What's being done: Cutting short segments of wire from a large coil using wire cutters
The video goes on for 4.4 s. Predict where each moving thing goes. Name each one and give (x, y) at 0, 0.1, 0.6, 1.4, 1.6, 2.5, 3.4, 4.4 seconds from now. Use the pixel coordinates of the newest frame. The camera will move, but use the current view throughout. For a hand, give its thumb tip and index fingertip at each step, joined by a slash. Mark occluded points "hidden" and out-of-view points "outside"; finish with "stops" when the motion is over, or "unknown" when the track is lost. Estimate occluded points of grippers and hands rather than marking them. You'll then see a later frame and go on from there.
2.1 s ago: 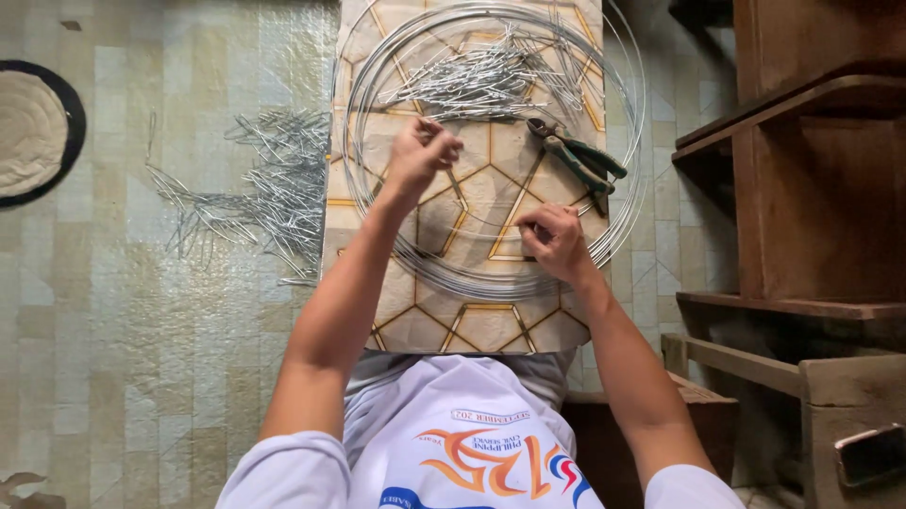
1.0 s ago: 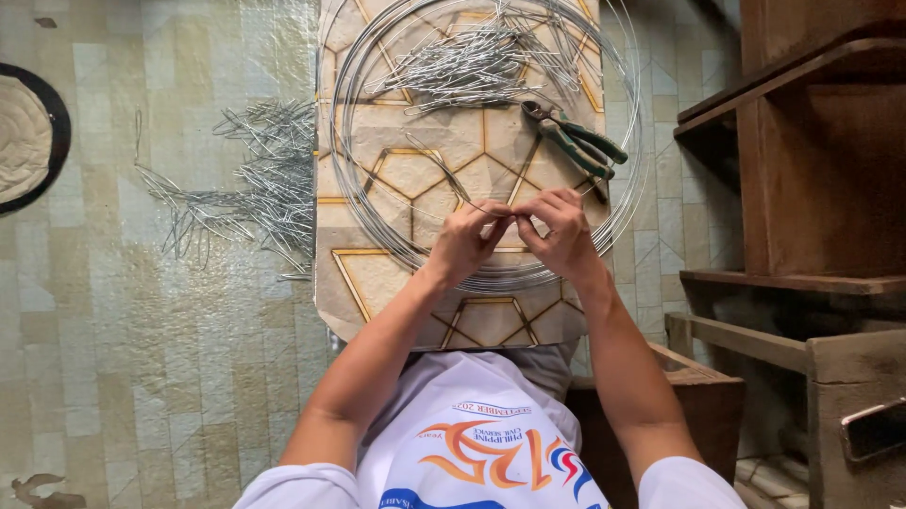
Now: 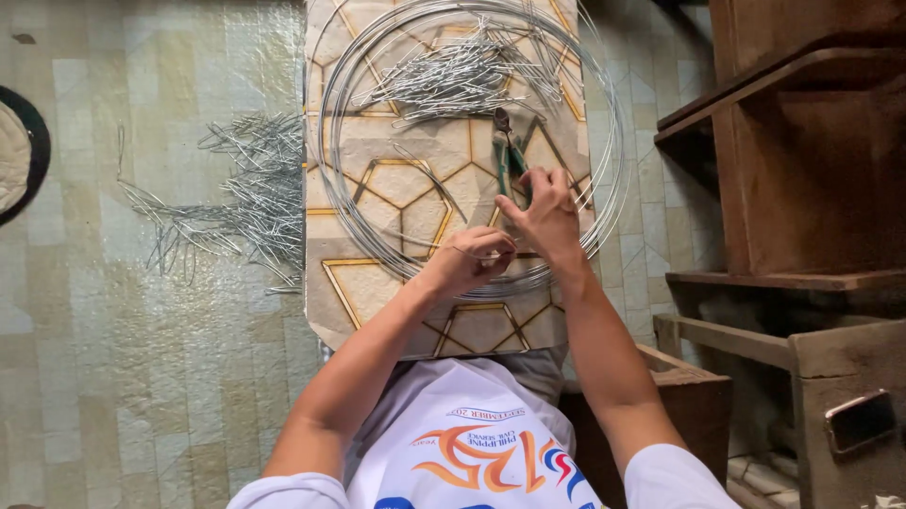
left hand: (510, 258)/(511, 255) (513, 261)/(516, 261) (511, 248)/(514, 248) (500, 237)/(501, 233) (500, 237)/(504, 229) (501, 240)/(506, 236) (505, 238)/(508, 235) (527, 234)/(535, 219)
right hand: (497, 203)/(521, 186) (508, 188)/(534, 180) (547, 221)/(539, 215) (505, 230)/(508, 225) (511, 226)/(509, 230) (518, 226)/(514, 228) (512, 227)/(512, 233) (522, 224)/(531, 230)

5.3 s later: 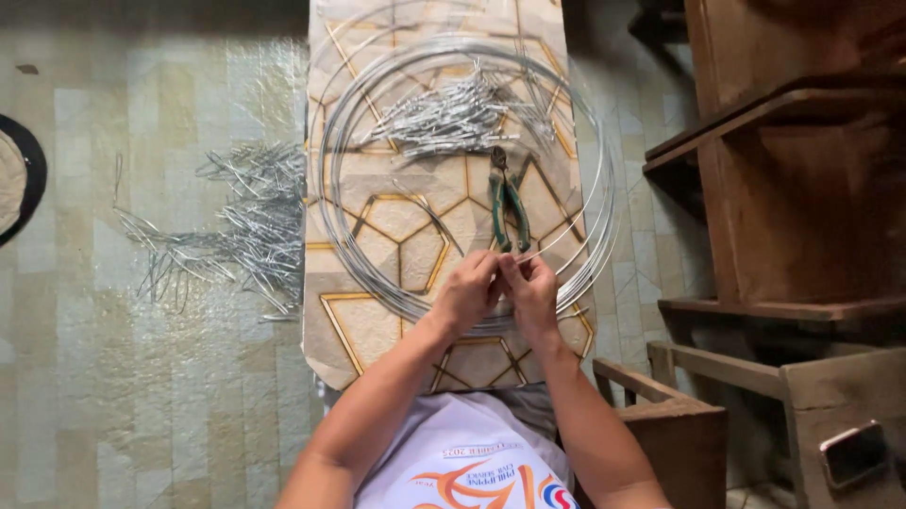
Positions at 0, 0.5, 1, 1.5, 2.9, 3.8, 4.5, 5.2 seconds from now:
right hand: (507, 255)/(512, 267) (505, 252)/(510, 270) (508, 251)/(510, 270) (515, 253)/(514, 269) (514, 252)/(515, 268) (513, 252)/(515, 268) (520, 250)/(516, 276) (523, 262)/(511, 287)

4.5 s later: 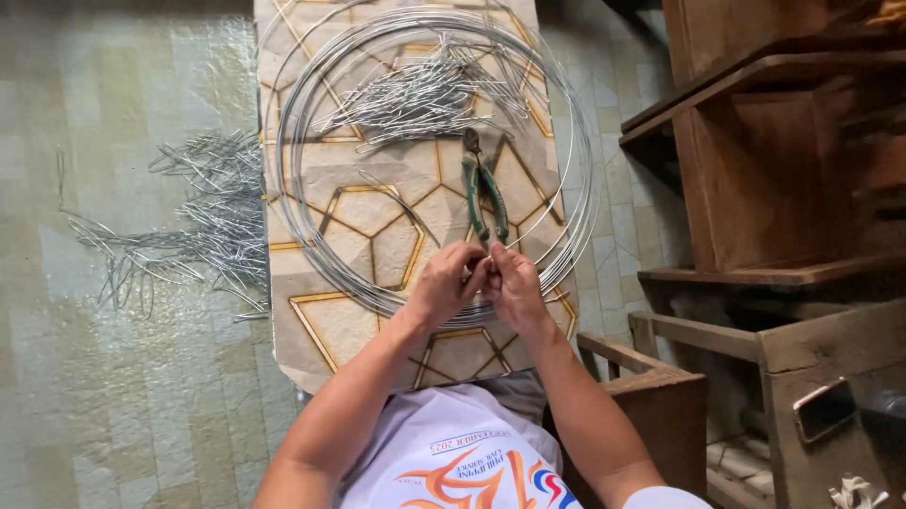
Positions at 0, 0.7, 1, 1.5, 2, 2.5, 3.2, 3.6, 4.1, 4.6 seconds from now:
large coil of silver wire: (435, 170) (437, 166) (435, 167) (437, 175) (438, 179) (439, 178) (444, 176) (456, 178) (449, 187) (446, 186)
small bunch of cut wire pieces: hidden hidden hidden hidden hidden hidden (540, 153) (540, 153) (540, 153) (542, 120)
left hand: (488, 262)/(486, 259) (488, 267)/(496, 264) (486, 265)/(495, 260) (474, 255)/(476, 254) (424, 255)/(426, 253) (392, 246)/(395, 241) (378, 239)/(381, 233) (361, 226)/(365, 221) (348, 218)/(351, 214) (352, 216)/(355, 212)
right hand: (496, 239)/(494, 266) (499, 252)/(488, 278) (498, 247)/(486, 271) (538, 232)/(515, 230) (523, 239)/(523, 236) (550, 266)/(537, 231) (497, 316)/(507, 312) (395, 312)/(405, 313) (547, 192)/(547, 192) (534, 108)/(543, 128)

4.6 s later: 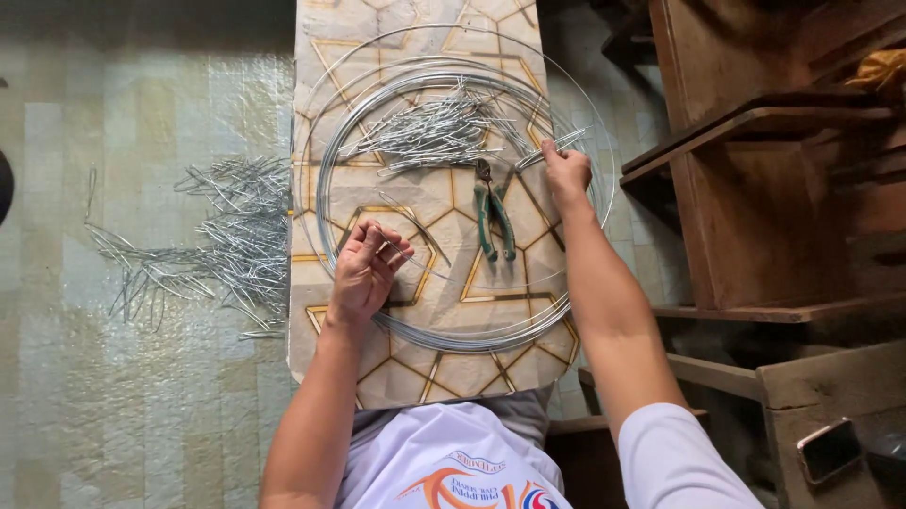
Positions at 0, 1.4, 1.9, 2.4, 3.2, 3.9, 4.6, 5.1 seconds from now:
left hand: (373, 230)/(377, 227) (372, 229)/(375, 226) (412, 244)/(415, 237) (429, 277)/(435, 271) (441, 280)/(445, 279) (438, 279)/(444, 276) (438, 273)/(446, 272) (428, 257)/(433, 256)
right hand: (543, 143)/(551, 162) (442, 157)/(449, 136) (430, 274)/(425, 268) (440, 278)/(429, 288) (443, 285)/(446, 298) (441, 285)/(440, 295) (438, 276)/(446, 288) (491, 285)/(483, 270)

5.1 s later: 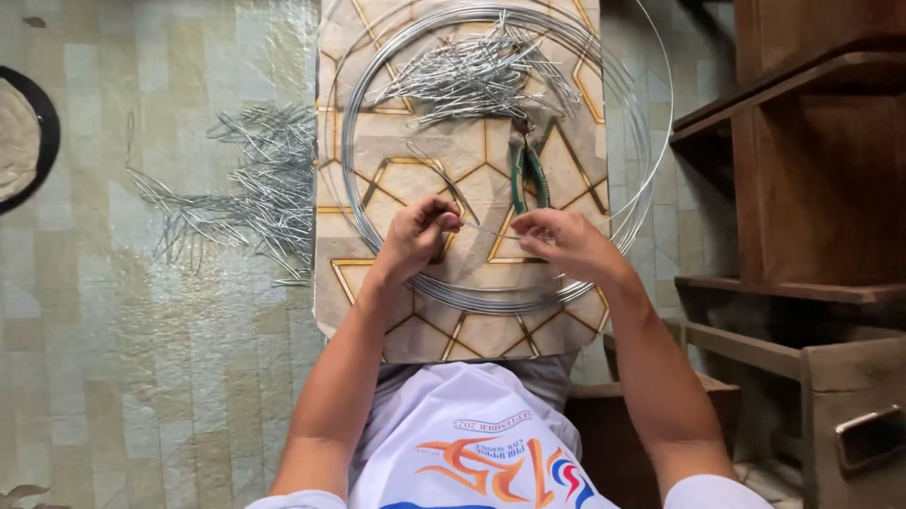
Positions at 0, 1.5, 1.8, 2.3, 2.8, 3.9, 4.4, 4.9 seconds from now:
right hand: (520, 246)/(513, 230) (527, 252)/(530, 247) (534, 238)/(543, 237) (521, 256)/(517, 250) (501, 249)/(520, 260) (527, 263)/(495, 249) (525, 262)/(512, 256) (467, 234)/(466, 251)

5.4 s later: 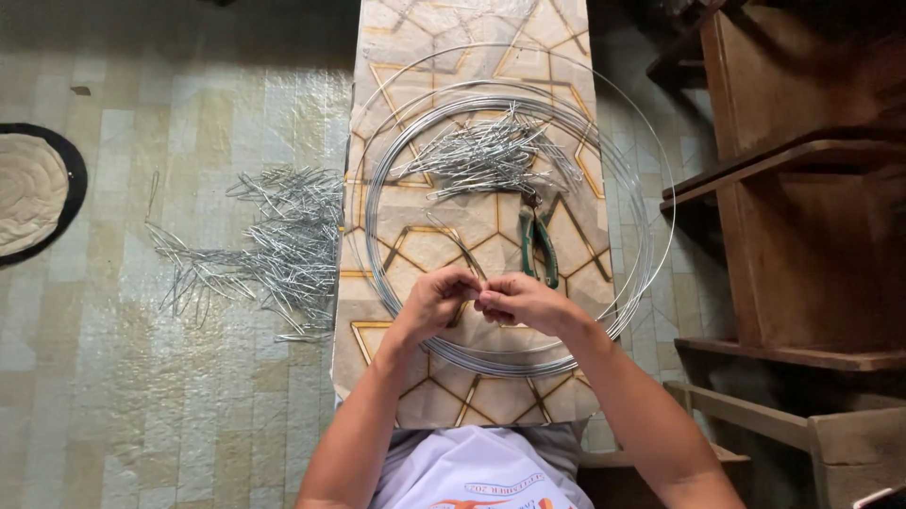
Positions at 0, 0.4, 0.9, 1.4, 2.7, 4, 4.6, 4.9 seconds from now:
large coil of silver wire: (507, 233) (505, 232) (505, 234) (507, 236) (514, 245) (523, 241) stops
right hand: (480, 296)/(479, 309) (484, 306)/(486, 322) (486, 314)/(486, 325) (485, 313)/(484, 322) (478, 305)/(482, 322) (486, 306)/(487, 306) stops

